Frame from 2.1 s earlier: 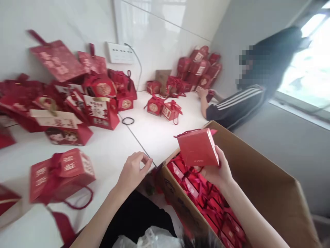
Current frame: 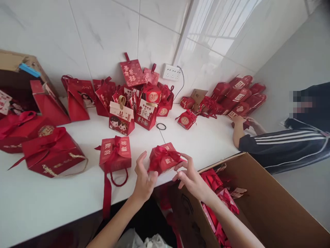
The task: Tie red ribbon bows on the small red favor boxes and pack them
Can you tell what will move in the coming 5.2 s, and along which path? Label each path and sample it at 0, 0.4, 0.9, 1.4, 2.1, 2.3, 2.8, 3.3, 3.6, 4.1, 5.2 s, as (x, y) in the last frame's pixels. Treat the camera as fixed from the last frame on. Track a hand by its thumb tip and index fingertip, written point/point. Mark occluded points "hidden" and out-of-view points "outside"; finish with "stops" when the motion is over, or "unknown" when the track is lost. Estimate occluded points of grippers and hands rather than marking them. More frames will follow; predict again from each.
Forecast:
red favor box with gold characters and bow: (164, 158) (157, 162) (159, 163) (161, 164) (163, 164) (162, 164) (161, 165) (161, 166) (158, 164) stops
left hand: (156, 169)/(146, 153) (146, 160)/(146, 157) (154, 180)/(153, 184) (161, 155)/(163, 158) (160, 160)/(158, 162) (160, 160)/(158, 162) (161, 161)/(158, 162) (156, 151)/(151, 154) (153, 153)/(147, 160) (150, 155)/(144, 164) (149, 156)/(142, 166)
right hand: (176, 168)/(179, 154) (169, 164)/(174, 172) (173, 155)/(174, 157) (161, 174)/(156, 176) (152, 183)/(153, 185) (155, 189)/(156, 186) (170, 172)/(175, 185) (172, 155)/(175, 172) (165, 155)/(173, 166) (166, 154)/(172, 161) (167, 154)/(169, 151)

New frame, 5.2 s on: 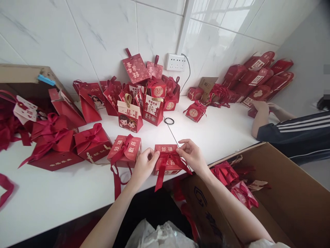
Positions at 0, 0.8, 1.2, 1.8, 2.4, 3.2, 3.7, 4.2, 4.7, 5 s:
red favor box with gold characters and bow: (168, 158) (172, 157) (201, 156) (278, 204) outside hidden hidden hidden hidden hidden
red favor box with round gold emblem and bow: (195, 112) (195, 112) (195, 112) (195, 112) (195, 112) (187, 124) (180, 133) (162, 159) stops
left hand: (159, 151)/(153, 160) (171, 165)/(172, 167) (169, 150)/(168, 153) (213, 188)/(216, 182) (213, 189)/(215, 182) (180, 179)/(187, 166) (169, 161)/(160, 146) (158, 159)/(151, 143) (157, 175)/(152, 185) (134, 162)/(132, 174)
right hand: (177, 148)/(178, 145) (174, 169)/(178, 144) (204, 167)/(213, 150) (298, 214)/(288, 203) outside/(238, 231) unknown

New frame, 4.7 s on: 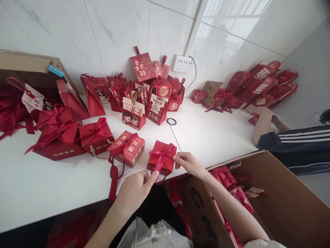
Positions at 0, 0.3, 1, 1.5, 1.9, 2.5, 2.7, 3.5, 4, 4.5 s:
red favor box with round gold emblem and bow: (162, 158) (163, 160) (161, 153) (165, 158) (166, 154) (164, 159) (164, 158) (167, 160) (169, 158) (168, 162)
left hand: (158, 172)/(152, 183) (137, 158)/(134, 170) (145, 96)/(134, 111) (145, 90)/(156, 91) (174, 99)/(185, 89) (135, 112)/(141, 116) (145, 143)/(141, 149) (160, 158)/(152, 166) (163, 154)/(156, 161) (161, 162)/(156, 162)
right hand: (171, 157)/(177, 166) (194, 142)/(197, 150) (210, 99)/(195, 110) (209, 103)/(192, 103) (204, 103)/(188, 97) (211, 123)/(212, 142) (190, 142)/(196, 153) (180, 141)/(181, 145) (185, 149)/(190, 155) (180, 156)/(185, 162)

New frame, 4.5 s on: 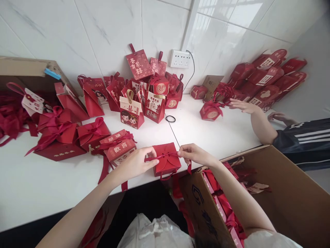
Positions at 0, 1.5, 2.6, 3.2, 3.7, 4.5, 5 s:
left hand: (158, 160)/(153, 160) (156, 156)/(152, 162) (161, 152)/(165, 155) (163, 142)/(163, 145) (166, 154)/(167, 153) (163, 147)/(165, 157) (163, 149)/(168, 156)
right hand: (176, 153)/(182, 159) (167, 150)/(163, 152) (165, 151)/(162, 150) (164, 152)/(172, 146) (168, 150)/(172, 149) (173, 150)/(171, 152) (171, 152)/(169, 155)

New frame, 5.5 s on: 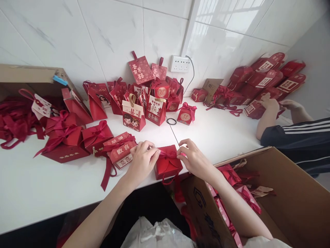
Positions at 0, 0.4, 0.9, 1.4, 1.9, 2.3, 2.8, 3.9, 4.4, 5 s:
left hand: (158, 151)/(159, 156) (162, 162)/(164, 165) (161, 164)/(164, 167) (155, 157)/(155, 163) (152, 159)/(153, 165) (159, 157)/(156, 163) (161, 163)/(164, 155) (155, 162)/(150, 146) (157, 158)/(152, 168) (157, 160)/(153, 166)
right hand: (180, 154)/(177, 158) (182, 157)/(181, 161) (173, 158)/(178, 162) (174, 159)/(179, 164) (177, 158)/(178, 161) (173, 149)/(174, 145) (165, 143)/(165, 138) (176, 161)/(181, 170) (175, 163)/(181, 169) (171, 147)/(173, 150)

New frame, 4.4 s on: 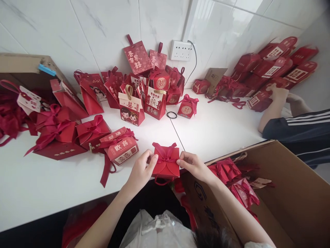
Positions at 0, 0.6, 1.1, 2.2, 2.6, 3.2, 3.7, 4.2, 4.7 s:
red favor box with round gold emblem and bow: (167, 163) (168, 163) (168, 163) (170, 161) (170, 160) (160, 150) (161, 152) stops
left hand: (157, 154)/(152, 164) (158, 156)/(153, 163) (157, 160)/(165, 156) unknown
right hand: (177, 159)/(182, 165) (172, 143)/(174, 146) (158, 143)/(162, 146) unknown

